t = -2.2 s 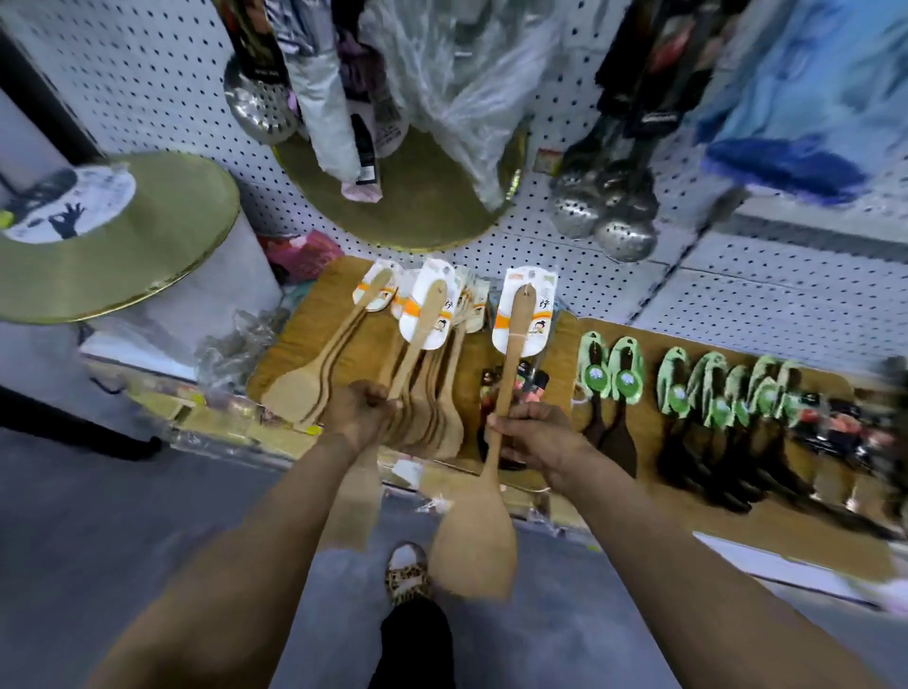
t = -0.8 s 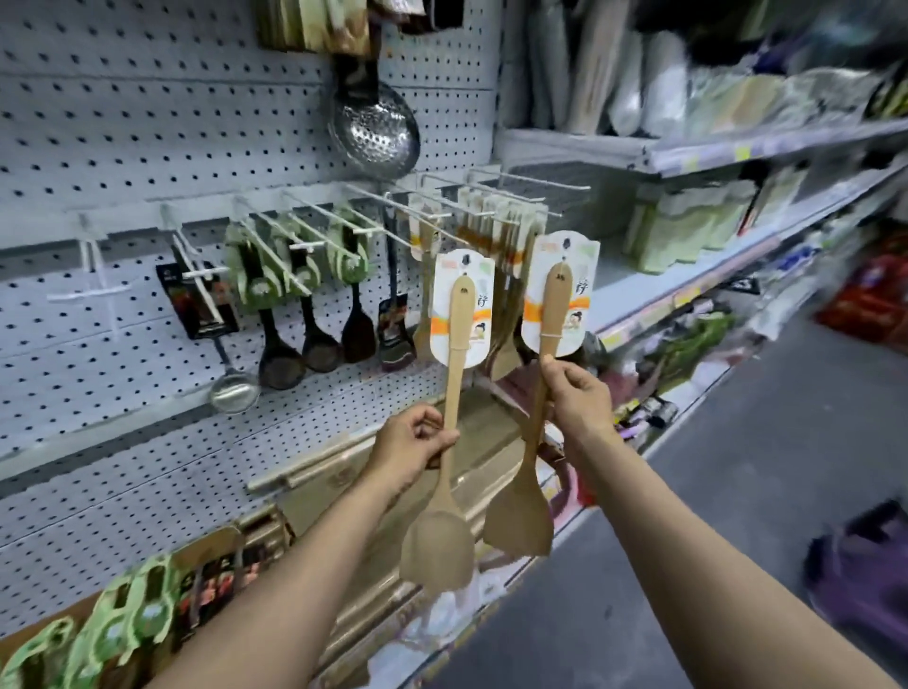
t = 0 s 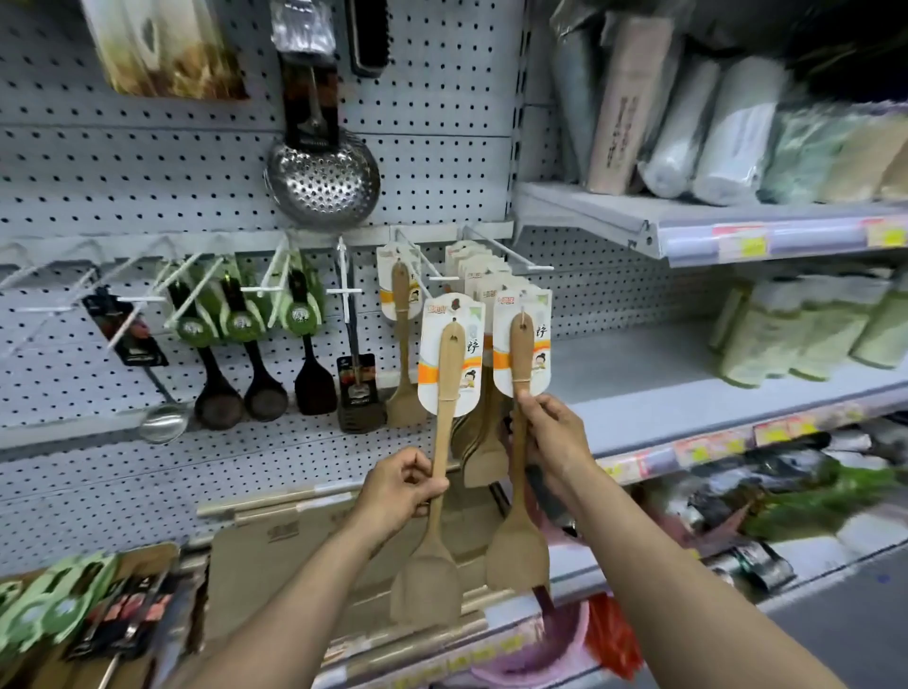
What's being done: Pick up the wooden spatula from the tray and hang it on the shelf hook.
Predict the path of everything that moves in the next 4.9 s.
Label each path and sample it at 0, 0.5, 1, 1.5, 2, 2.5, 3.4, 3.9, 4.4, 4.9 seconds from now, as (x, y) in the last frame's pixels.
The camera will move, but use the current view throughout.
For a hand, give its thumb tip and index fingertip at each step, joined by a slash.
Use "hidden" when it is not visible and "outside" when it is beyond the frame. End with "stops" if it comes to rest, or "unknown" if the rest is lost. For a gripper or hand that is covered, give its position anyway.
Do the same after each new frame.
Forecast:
wooden spatula with white card: (441, 455) (454, 445) (456, 446) (488, 435) (519, 427) (509, 410) (499, 384) (499, 384) hidden hidden
darker wooden spatula with white card: (519, 433) (520, 426) (503, 390) hidden hidden hidden hidden hidden hidden hidden
left hand: (445, 482)/(432, 481) (458, 474)/(446, 471) (461, 473)/(450, 470) (491, 466)/(479, 460) (520, 461)/(509, 456) (515, 437)/(502, 437) (459, 419)/(444, 387) outside unknown
right hand: (517, 393)/(513, 410) (519, 390)/(516, 404) (502, 371)/(502, 382) (535, 328)/(524, 342) (529, 325)/(534, 332) (515, 314)/(515, 323) (487, 397)/(497, 378) (40, 516)/(75, 423) unknown

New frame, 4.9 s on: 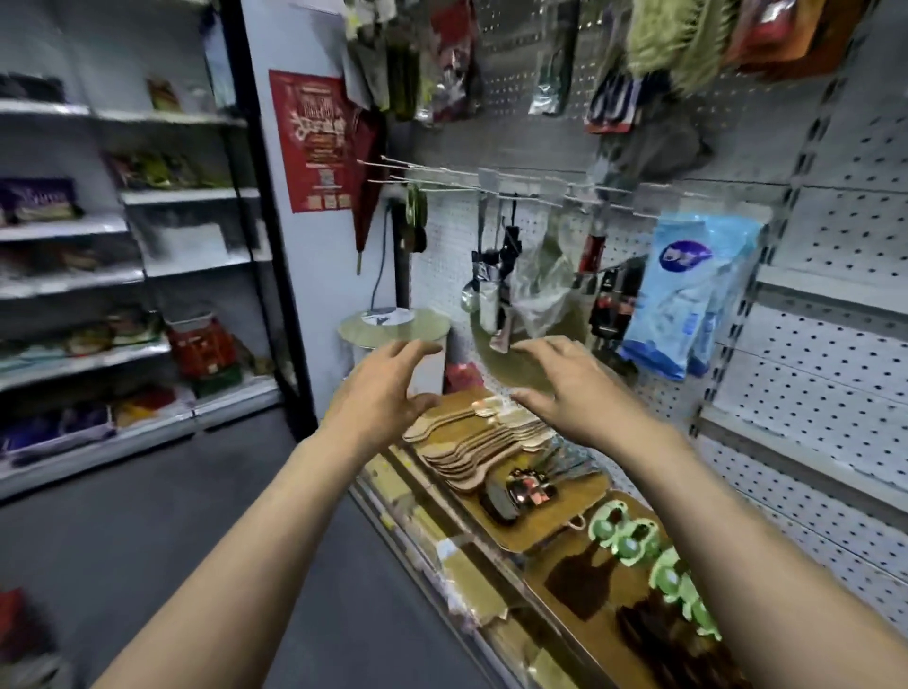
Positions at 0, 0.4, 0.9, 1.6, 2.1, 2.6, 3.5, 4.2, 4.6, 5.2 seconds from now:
wooden spatula with white card: (451, 418) (451, 418) (451, 418) (451, 418) (451, 423) (450, 425) (457, 439) outside hidden hidden
wooden spatula with white card: hidden hidden hidden (440, 432) (440, 432) (451, 425) (454, 420) outside outside hidden
left hand: (438, 397)/(438, 346) (383, 296)/(380, 272) (388, 303)/(393, 291) (428, 392)/(433, 388) (434, 402)/(435, 402) (451, 416)/(452, 414) (451, 422)/(444, 412) outside/(852, 680) outside unknown
right hand: (509, 391)/(512, 343) (418, 297)/(426, 273) (411, 302)/(426, 292) (450, 394)/(455, 406) (452, 412)/(459, 420) (451, 419)/(456, 426) (479, 424)/(479, 429) outside unknown

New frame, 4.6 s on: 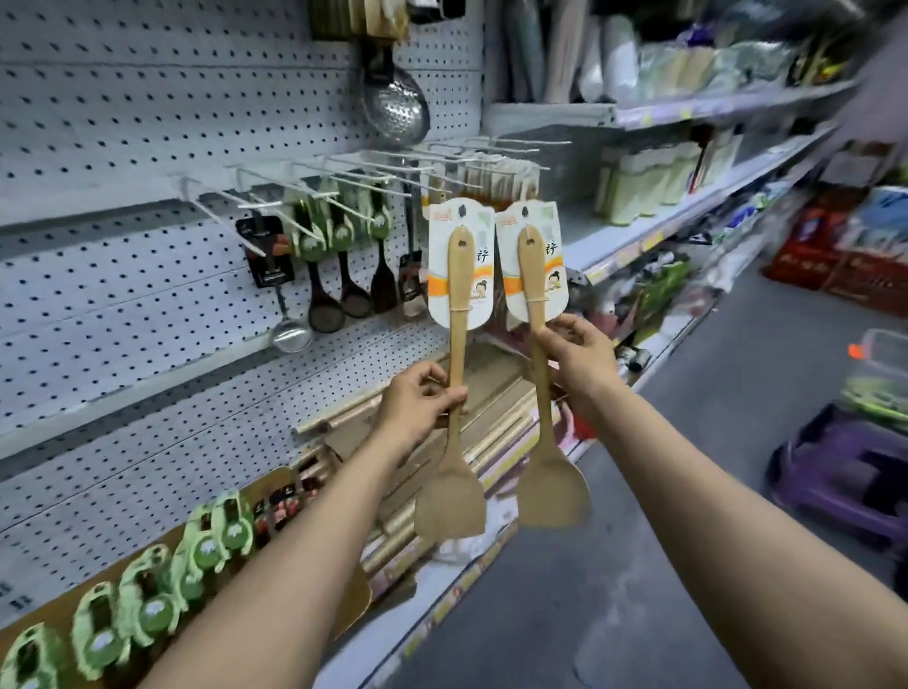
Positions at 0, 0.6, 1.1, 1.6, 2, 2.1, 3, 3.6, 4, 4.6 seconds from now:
wooden spatula with white card: (541, 362) (588, 267) (577, 253) (561, 251) (532, 246) (519, 245) (479, 232) hidden hidden hidden
wooden spatula with white card: (457, 372) (531, 283) (535, 291) (528, 294) (506, 292) (502, 292) (483, 284) (528, 268) (527, 269) (481, 252)
left hand: (461, 395)/(445, 390) (542, 293)/(532, 293) (553, 299)/(545, 298) (544, 298)/(537, 299) (522, 297)/(514, 300) (517, 296)/(511, 297) (499, 288)/(493, 289) (534, 284)/(530, 282) (534, 280)/(528, 279) (488, 265)/(488, 261)
right hand: (535, 331)/(540, 329) (578, 238)/(580, 251) (550, 236)/(555, 244) (536, 234)/(541, 244) (513, 232)/(515, 242) (503, 233)/(504, 242) (465, 220)/(461, 229) (522, 201)/(522, 203) (520, 200)/(516, 203) (475, 189)/(470, 193)

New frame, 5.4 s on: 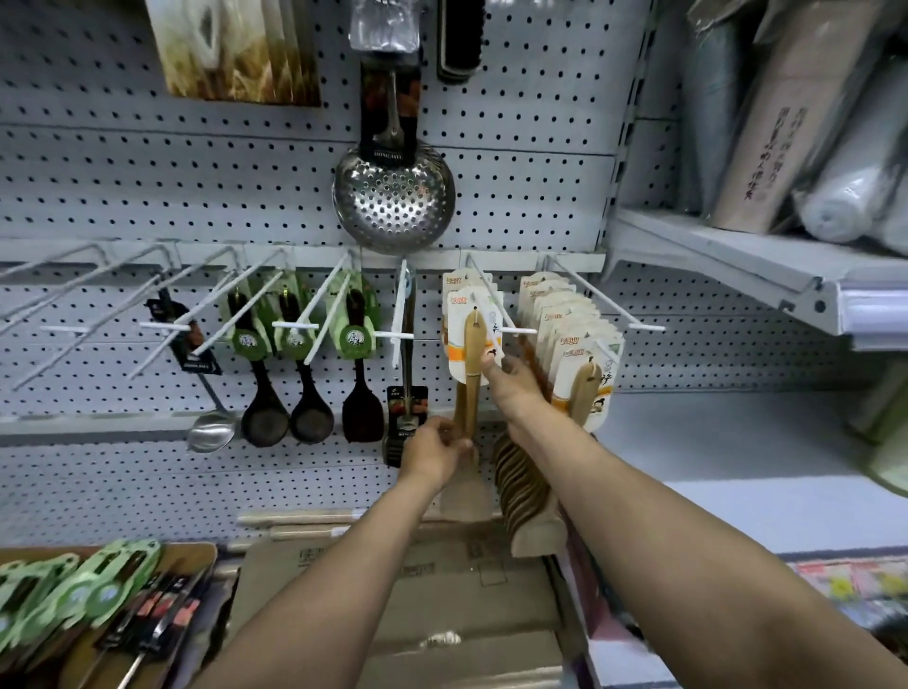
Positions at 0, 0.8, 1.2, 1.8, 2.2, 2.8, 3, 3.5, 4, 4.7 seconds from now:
left hand: (469, 442)/(459, 430) outside unknown
right hand: (482, 355)/(488, 357) (199, 613)/(190, 496) unknown

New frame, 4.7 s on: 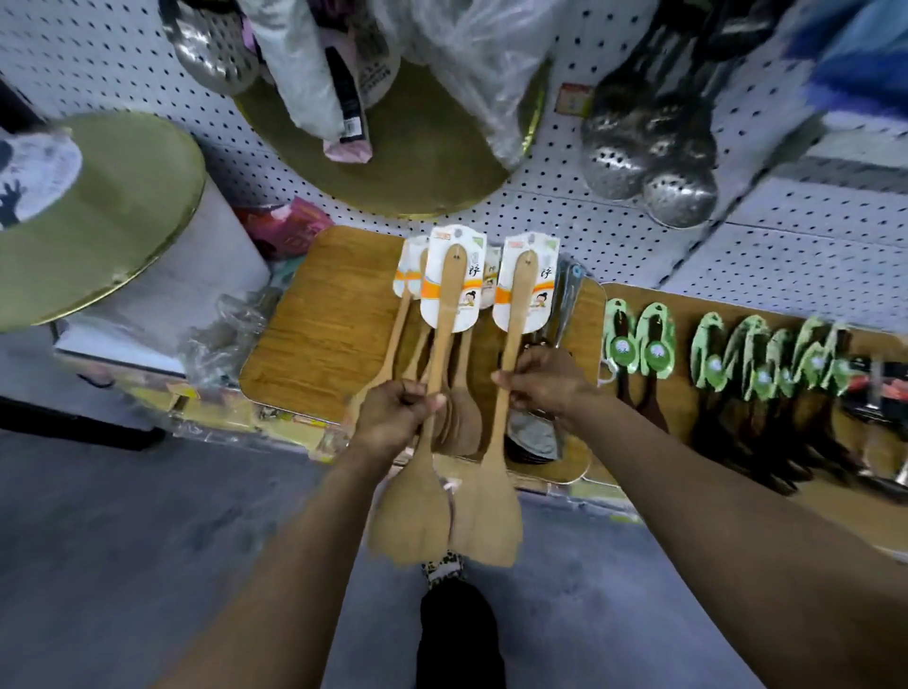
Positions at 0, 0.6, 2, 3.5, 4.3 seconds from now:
wooden spatula with white card: (433, 395) outside outside outside outside
wooden spatula with white card: (504, 398) outside outside outside hidden
left hand: (440, 401)/(428, 398) outside outside outside outside
right hand: (493, 382)/(516, 378) outside outside outside outside

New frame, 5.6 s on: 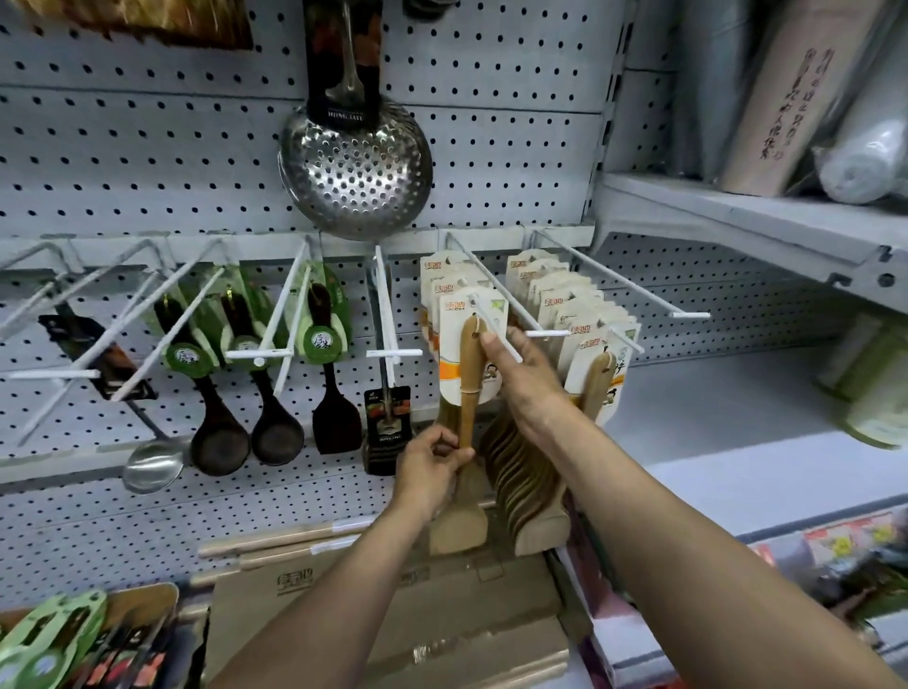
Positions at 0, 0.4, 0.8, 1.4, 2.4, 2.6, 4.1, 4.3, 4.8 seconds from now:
wooden spatula with white card: (467, 419) (465, 422) (474, 444) (474, 444) hidden hidden hidden hidden hidden
left hand: (468, 453)/(460, 453) (462, 461)/(452, 447) (374, 573)/(349, 510) unknown
right hand: (474, 332)/(471, 330) (483, 360)/(476, 368) (455, 494)/(461, 438) unknown

